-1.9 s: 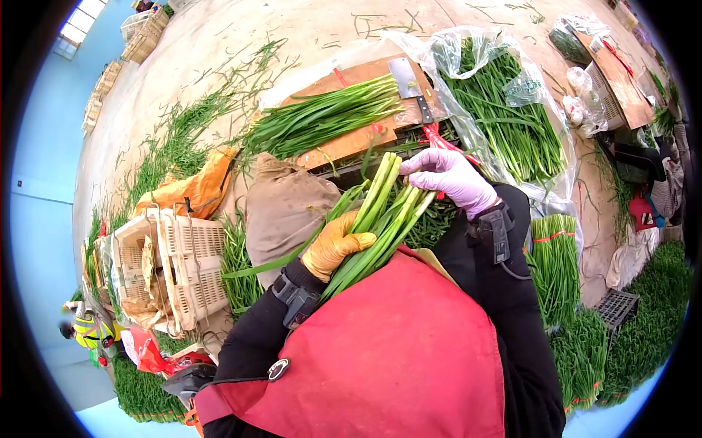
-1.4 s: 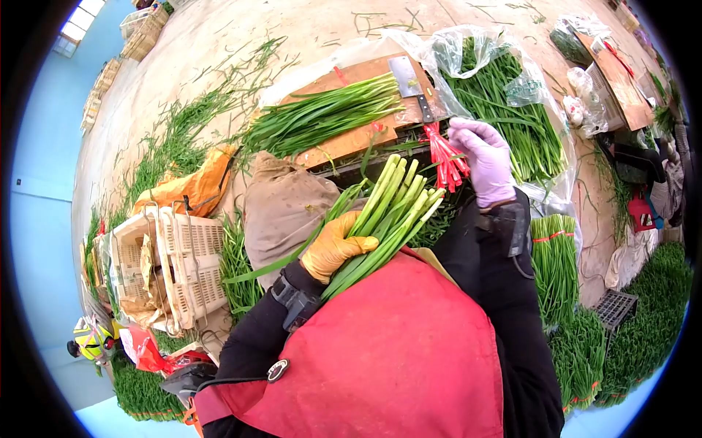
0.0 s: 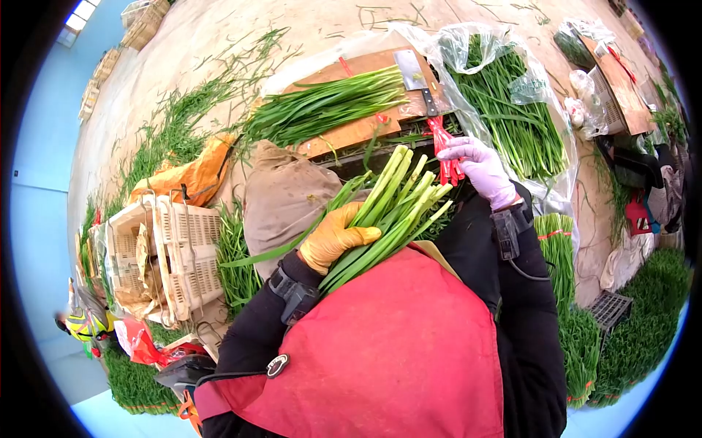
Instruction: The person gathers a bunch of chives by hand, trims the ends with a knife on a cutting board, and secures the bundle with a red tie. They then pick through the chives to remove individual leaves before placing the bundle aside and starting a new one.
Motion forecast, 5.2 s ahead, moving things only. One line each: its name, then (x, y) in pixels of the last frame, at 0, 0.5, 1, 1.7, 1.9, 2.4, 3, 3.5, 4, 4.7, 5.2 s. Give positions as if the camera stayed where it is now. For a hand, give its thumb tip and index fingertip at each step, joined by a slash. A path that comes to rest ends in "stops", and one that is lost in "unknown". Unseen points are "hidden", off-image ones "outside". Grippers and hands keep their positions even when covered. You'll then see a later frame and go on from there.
bunch of green chives: (381, 222) (368, 222) (350, 226) (354, 225) (354, 223) (354, 229) (361, 222) (365, 223) (363, 219) (364, 216) (369, 217)
left hand: (379, 235)/(386, 212) (361, 215)/(378, 209) (338, 200)/(365, 201) (339, 200)/(367, 201) (342, 199)/(371, 201) (356, 213)/(375, 210) (343, 200)/(371, 197) (342, 198)/(371, 198) (352, 223)/(369, 202) (356, 234)/(382, 211) (360, 236)/(383, 212)
right hand: (454, 157)/(445, 151) (467, 144)/(444, 135) (392, 194)/(373, 161) (394, 191)/(385, 150) (402, 161)/(397, 124) (373, 179)/(352, 173) (460, 165)/(454, 141) (400, 174)/(389, 141) (462, 144)/(442, 144) (408, 189)/(398, 175) (388, 160)/(363, 139)

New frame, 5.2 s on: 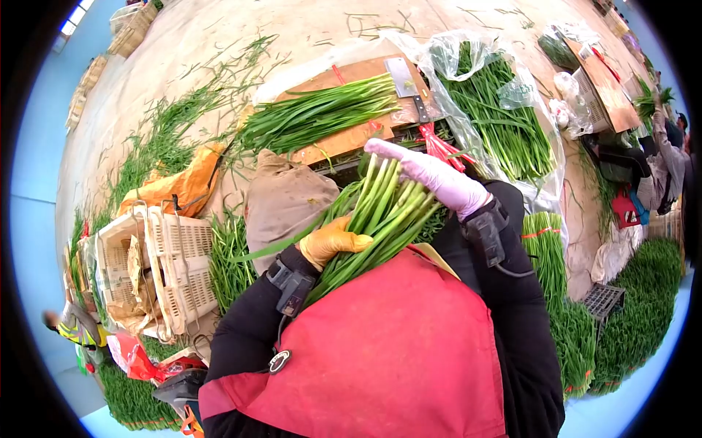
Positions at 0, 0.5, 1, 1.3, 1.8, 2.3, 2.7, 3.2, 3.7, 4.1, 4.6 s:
bunch of green chives: (375, 222) (364, 221) (343, 219) (313, 217) (260, 215) (266, 202) (276, 194) (287, 204) (298, 204) (298, 209) (253, 203)
single chive stalk: hidden hidden hidden hidden hidden hidden (319, 209) (329, 214) (354, 206) (347, 212) (325, 177)
left hand: (369, 241)/(388, 217) (374, 241)/(384, 206) (339, 255)/(370, 222) (330, 266)/(342, 236) (279, 256)/(290, 219) (283, 250)/(298, 213) (295, 232)/(296, 193) (304, 243)/(301, 199) (311, 247)/(312, 202) (310, 246)/(311, 209) (277, 242)/(277, 198)
right hand: (398, 167)/(371, 147) (408, 194)/(396, 176) (373, 180)/(371, 164) (332, 151)/(321, 144) (360, 202)/(349, 193) (367, 175)/(358, 167) (343, 189)/(311, 165) (350, 172)/(338, 166) (425, 145)/(418, 134) (395, 213)/(368, 179) (385, 144)/(386, 154)

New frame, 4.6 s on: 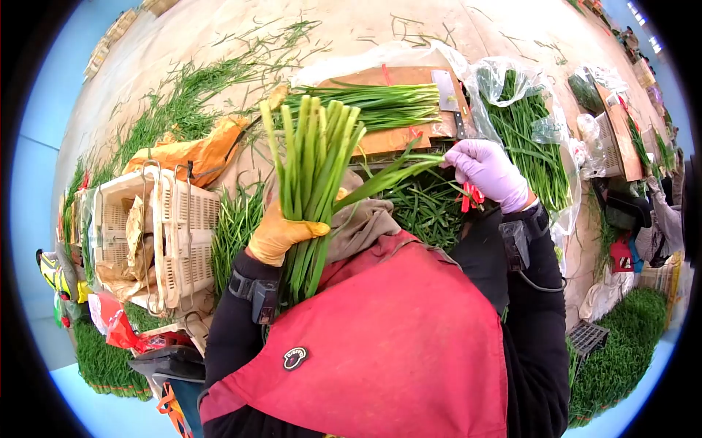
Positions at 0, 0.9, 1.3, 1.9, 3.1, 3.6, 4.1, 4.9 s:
bunch of green chives: (308, 186) (310, 149) (314, 151) (329, 156) (300, 148) (287, 151) stops
single chive stalk: (389, 175) (343, 175) (351, 157) (359, 168) (358, 147) (381, 104) hidden hidden
left hand: (330, 232)/(333, 187) (334, 192)/(337, 154) (338, 200)/(343, 152) (347, 201)/(347, 164) (328, 190)/(324, 145) (303, 187)/(308, 167) (305, 183)/(314, 172) (297, 183)/(310, 178)
right hand: (450, 156)/(447, 165) (340, 145)/(349, 152) (352, 137)/(351, 138) (347, 176)/(358, 186) (401, 123)/(391, 123) (439, 99)/(435, 98) (429, 82)/(428, 77) (399, 87)/(393, 99)

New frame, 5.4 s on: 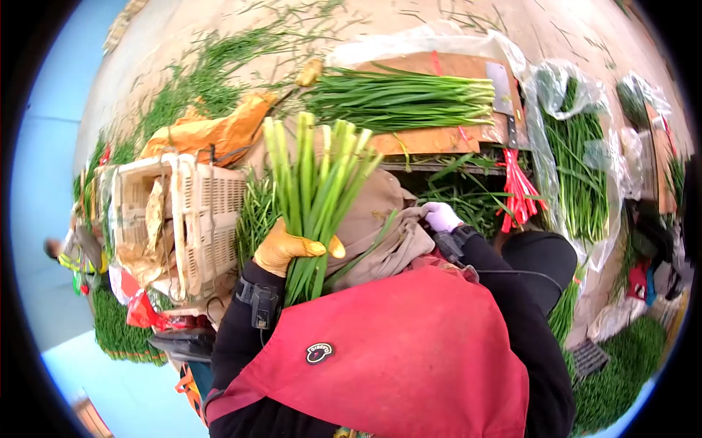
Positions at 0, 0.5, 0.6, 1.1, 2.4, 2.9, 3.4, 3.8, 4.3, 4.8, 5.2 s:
bunch of green chives: (310, 203) (329, 250) (324, 254) (332, 262) (339, 262) (360, 236) (386, 248) (398, 254) (405, 260) stops
brown cloth: (378, 224) (406, 200) (380, 193) (384, 221) (379, 230) (348, 242) stops
left hand: (324, 251)/(337, 225) (345, 289)/(351, 265) (349, 290)/(354, 269) (340, 306)/(345, 285) (342, 304)/(348, 278) (371, 280)/(356, 221) (396, 278)/(385, 213) (394, 284)/(415, 272) (386, 262)/(410, 258) (386, 265)/(406, 264) (405, 288)/(407, 264)
right hand: (427, 216)/(418, 211) (406, 255)/(388, 249) (365, 257)/(351, 250) (423, 185)/(416, 184) (398, 201)/(396, 194) (435, 274)/(408, 174) (430, 215)/(407, 192) (439, 227)/(411, 199) (438, 236)/(430, 229) (433, 241)/(433, 234) (432, 230)/(432, 224)

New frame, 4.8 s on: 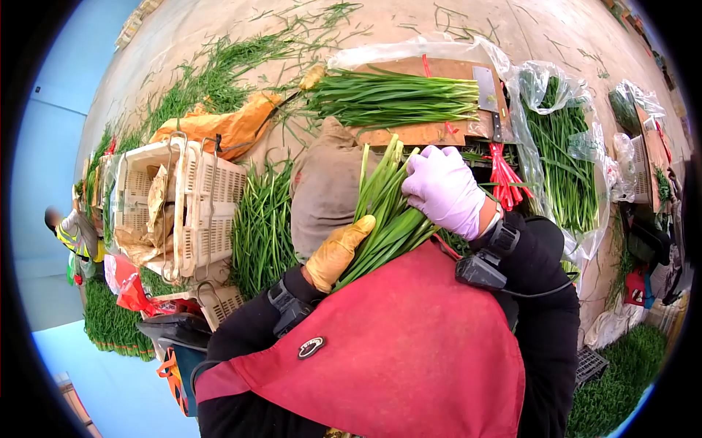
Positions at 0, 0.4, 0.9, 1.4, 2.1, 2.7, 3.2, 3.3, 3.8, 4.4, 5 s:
bunch of green chives: (386, 216) (390, 214) (395, 212) (392, 215) (397, 217) (404, 221) (405, 217) (404, 215) (400, 219) (397, 216) (393, 217)
left hand: (369, 218)/(390, 225) (388, 243)/(391, 227) (384, 245)/(387, 229) (386, 245)/(390, 228) (388, 248)/(391, 227) (396, 251)/(400, 227) (392, 247)/(396, 224) (389, 246)/(393, 225) (387, 235)/(397, 227) (385, 248)/(391, 223) (378, 233)/(389, 226)
right hand: (414, 200)/(413, 193) (413, 190)/(413, 184) (482, 151)/(480, 141) (423, 176)/(430, 168) (531, 185)/(535, 187) (422, 181)/(411, 175) (456, 142)/(459, 155) (472, 153)/(470, 161) (444, 204)/(431, 188) (498, 188)/(493, 181) (433, 208)/(432, 200)

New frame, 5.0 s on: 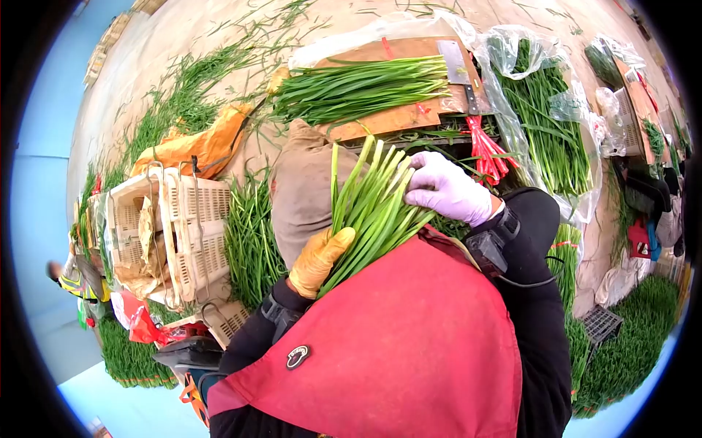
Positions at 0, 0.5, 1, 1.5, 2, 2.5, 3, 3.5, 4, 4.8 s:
bunch of green chives: (367, 216) (369, 215) (364, 215) (367, 215) (365, 215) (361, 213) (308, 218) (297, 225) (299, 223) (352, 198)
brown cloth: (304, 191) (304, 191) (304, 191) (304, 191) (304, 191) (304, 191) (358, 198) (357, 168) (345, 186) (299, 184)
left hand: (353, 236)/(366, 225) (362, 256)/(366, 225) (356, 255)/(359, 224) (361, 264)/(360, 230) (361, 262)/(361, 231) (357, 265)/(361, 226) (317, 261)/(326, 235) (312, 260)/(316, 234) (308, 267)/(315, 248) (337, 217)/(371, 224)
right hand: (409, 199)/(407, 190) (460, 140)/(458, 140) (463, 176)/(454, 152) (430, 152)/(426, 152) (415, 165)/(413, 165) (408, 182)/(390, 178) (406, 186)/(390, 172) (348, 205)/(327, 198) (356, 160)/(351, 150) (369, 159)/(336, 130)

